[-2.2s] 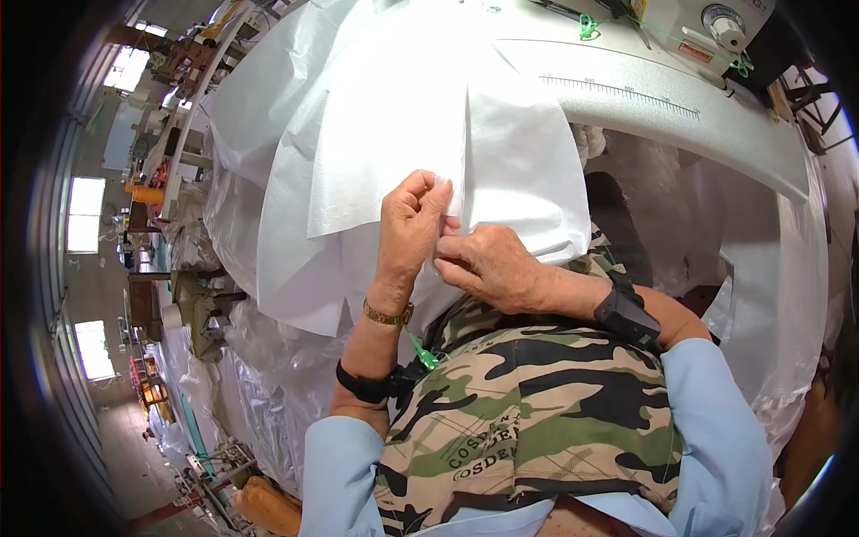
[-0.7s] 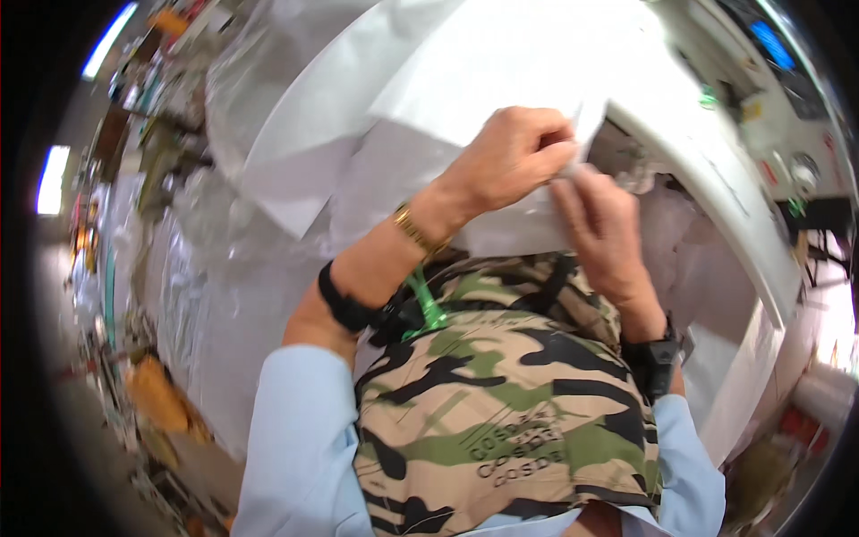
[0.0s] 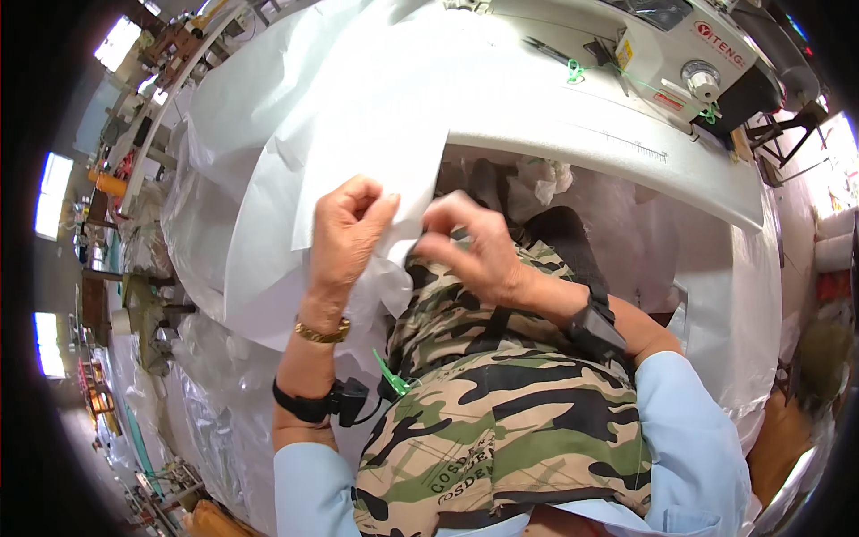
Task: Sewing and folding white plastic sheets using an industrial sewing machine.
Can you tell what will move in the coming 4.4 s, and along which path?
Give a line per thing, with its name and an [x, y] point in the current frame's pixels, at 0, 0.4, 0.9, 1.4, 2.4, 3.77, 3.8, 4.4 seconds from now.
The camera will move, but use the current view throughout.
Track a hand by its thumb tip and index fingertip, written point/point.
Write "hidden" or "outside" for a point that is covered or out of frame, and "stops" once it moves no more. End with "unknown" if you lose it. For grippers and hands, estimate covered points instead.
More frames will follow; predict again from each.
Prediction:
white woven plastic sack with clear liner: [322, 154] [298, 89] [303, 177] [301, 202] [279, 193] [336, 111] [335, 110] [327, 89]
left hand: [396, 195]/[386, 210] [388, 146]/[374, 148] [400, 222]/[403, 223] [415, 248]/[407, 244] [402, 210]/[400, 192] [424, 202]/[425, 196] [426, 195]/[426, 190] [438, 102]/[429, 107]
right hand: [419, 245]/[428, 227] [313, 244]/[305, 242] [428, 205]/[420, 193] [422, 230]/[417, 220] [414, 179]/[416, 157] [438, 100]/[460, 76] [438, 100]/[460, 75] [446, 100]/[449, 68]

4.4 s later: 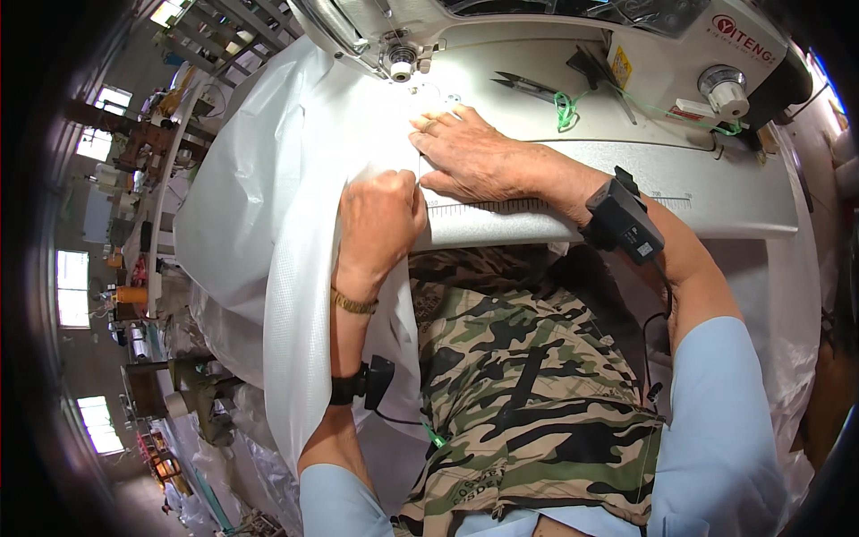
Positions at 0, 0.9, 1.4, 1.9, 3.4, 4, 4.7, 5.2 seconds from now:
white woven plastic sack with clear liner: [289, 215] [293, 209] [291, 207] [289, 246] [356, 270] [339, 224] [325, 275] [310, 301]
left hand: [412, 190]/[404, 200] [411, 167]/[409, 166] [406, 138]/[405, 138] [443, 271]/[436, 217] [211, 161]/[211, 152] [263, 166]/[267, 175] [219, 355]/[207, 350] [390, 366]/[376, 333]
right hand: [421, 182]/[415, 135] [427, 149]/[429, 147] [424, 145]/[427, 141] [428, 150]/[429, 142] [473, 146]/[455, 128] [437, 176]/[425, 168] [442, 191]/[419, 162] [359, 258]/[342, 219]

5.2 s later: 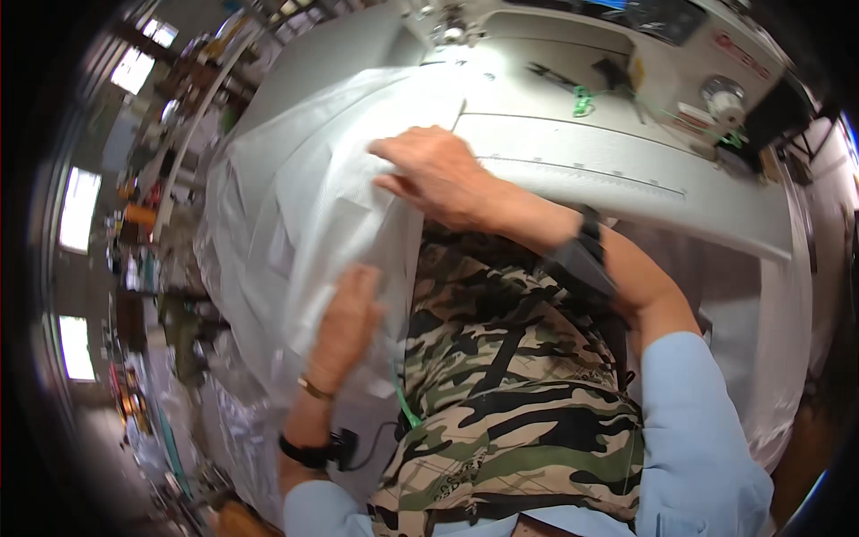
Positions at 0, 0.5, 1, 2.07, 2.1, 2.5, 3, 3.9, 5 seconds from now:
white woven plastic sack with clear liner: [322, 222] [320, 237] [347, 253] [381, 248] [380, 254] [365, 247] [357, 227] [318, 206] [356, 201]
left hand: [379, 308]/[374, 271] [346, 268]/[347, 263] [397, 303]/[392, 287] [251, 294]/[234, 283] [226, 295]/[206, 286] [338, 282]/[328, 266] [394, 275]/[402, 275] [353, 259]/[358, 250] [246, 144]/[295, 129]
right hand: [379, 188]/[373, 152] [435, 302]/[436, 295] [511, 361]/[528, 351] [523, 321]/[537, 324] [521, 320]/[535, 324] [521, 310]/[532, 318] [526, 332]/[534, 339] [497, 322]/[506, 321] [428, 144]/[424, 131]

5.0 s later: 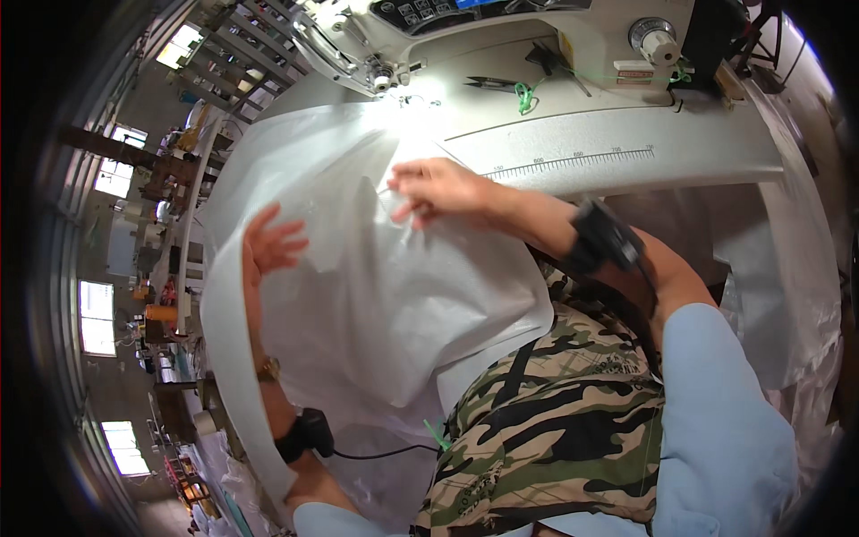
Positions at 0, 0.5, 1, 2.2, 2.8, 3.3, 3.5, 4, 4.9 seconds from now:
white woven plastic sack with clear liner: [349, 255] [326, 278] [323, 280] [346, 333] [361, 282] [363, 241] [358, 236] [363, 242] [360, 234]
left hand: [238, 232]/[278, 207] [232, 175]/[268, 167] [283, 182]/[300, 170] [229, 533]/[217, 526] [254, 382]/[247, 354] [346, 285]/[342, 275] [391, 269]/[389, 281] [428, 288]/[436, 278] [399, 267]/[399, 264]
right hand: [397, 186]/[393, 174] [361, 150]/[353, 159] [337, 175]/[325, 178] [493, 216]/[499, 235] [478, 285]/[475, 298] [451, 304]/[454, 313] [447, 302]/[450, 313] [440, 328]/[442, 313] [446, 325]/[438, 316]

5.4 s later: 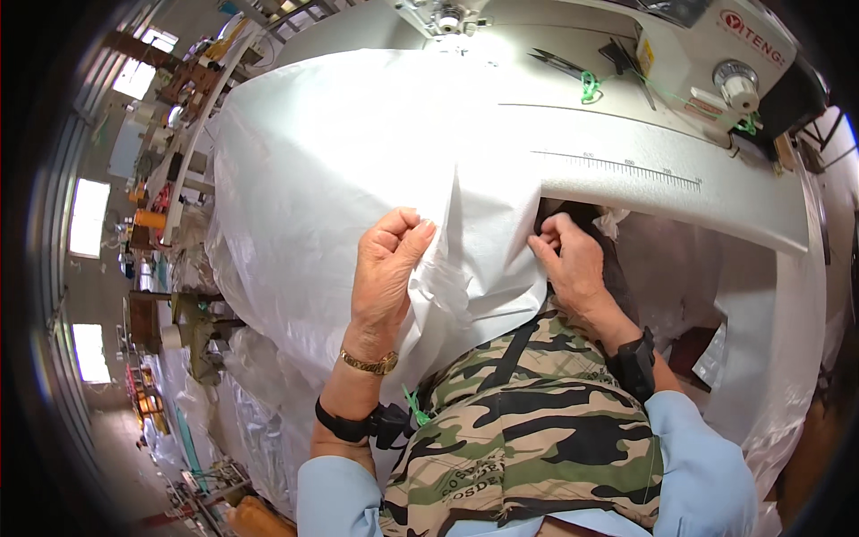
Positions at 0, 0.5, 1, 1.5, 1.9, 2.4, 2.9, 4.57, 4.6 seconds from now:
white woven plastic sack with clear liner: [356, 188] [329, 208] [334, 184] [334, 162] [315, 148] [310, 179] [305, 178] [314, 207] [315, 209]
left hand: [432, 224]/[432, 227] [439, 222]/[439, 234] [437, 228]/[438, 239] [367, 202]/[359, 212] [375, 216]/[368, 220] [396, 255]/[396, 257] [393, 253]/[392, 253] [406, 265]/[414, 230] [407, 269]/[416, 227]
right hand: [534, 241]/[547, 237] [495, 263]/[514, 271] [437, 300]/[457, 291] [424, 220]/[432, 205] [335, 253]/[334, 246] [457, 102]/[466, 100] [445, 154]/[431, 149] [483, 75]/[472, 75] [484, 75]/[472, 75]

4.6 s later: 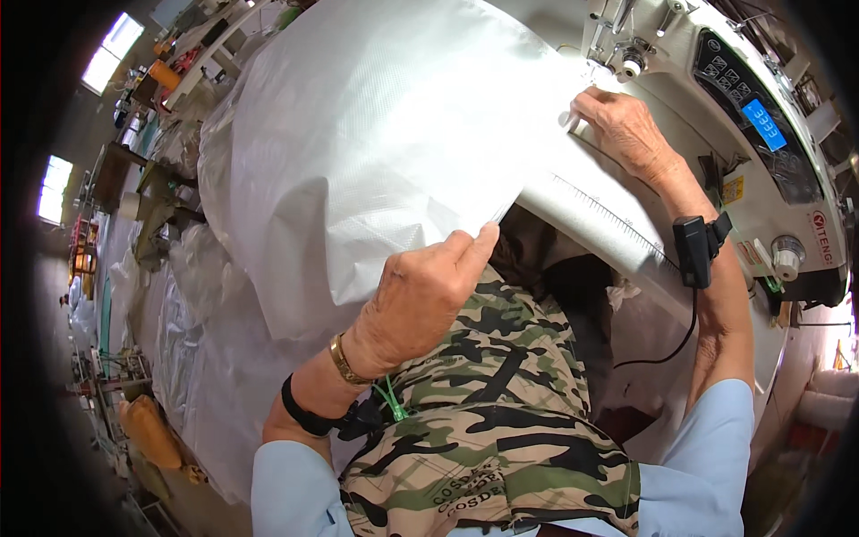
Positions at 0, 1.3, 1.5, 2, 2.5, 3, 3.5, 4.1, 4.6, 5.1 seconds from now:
white woven plastic sack with clear liner: [369, 154] [372, 170] [378, 171] [369, 168] [384, 171] [382, 166] [384, 159] [371, 169] [367, 155] [387, 140]
left hand: [453, 270]/[484, 233] [479, 236]/[478, 231] [463, 243]/[472, 225] [477, 253]/[494, 222] [513, 275]/[530, 245] [504, 275]/[520, 244] [495, 258]/[506, 232] [515, 235]/[517, 210] [527, 221]/[526, 220] [514, 230]/[514, 226]
right hand: [595, 116]/[586, 111] [586, 118]/[575, 115] [585, 116]/[573, 114] [576, 117]/[570, 110] [579, 123]/[599, 106] [571, 128]/[588, 120] [557, 130]/[575, 126] [569, 118]/[583, 106] [511, 181]/[514, 157] [582, 175]/[586, 146]

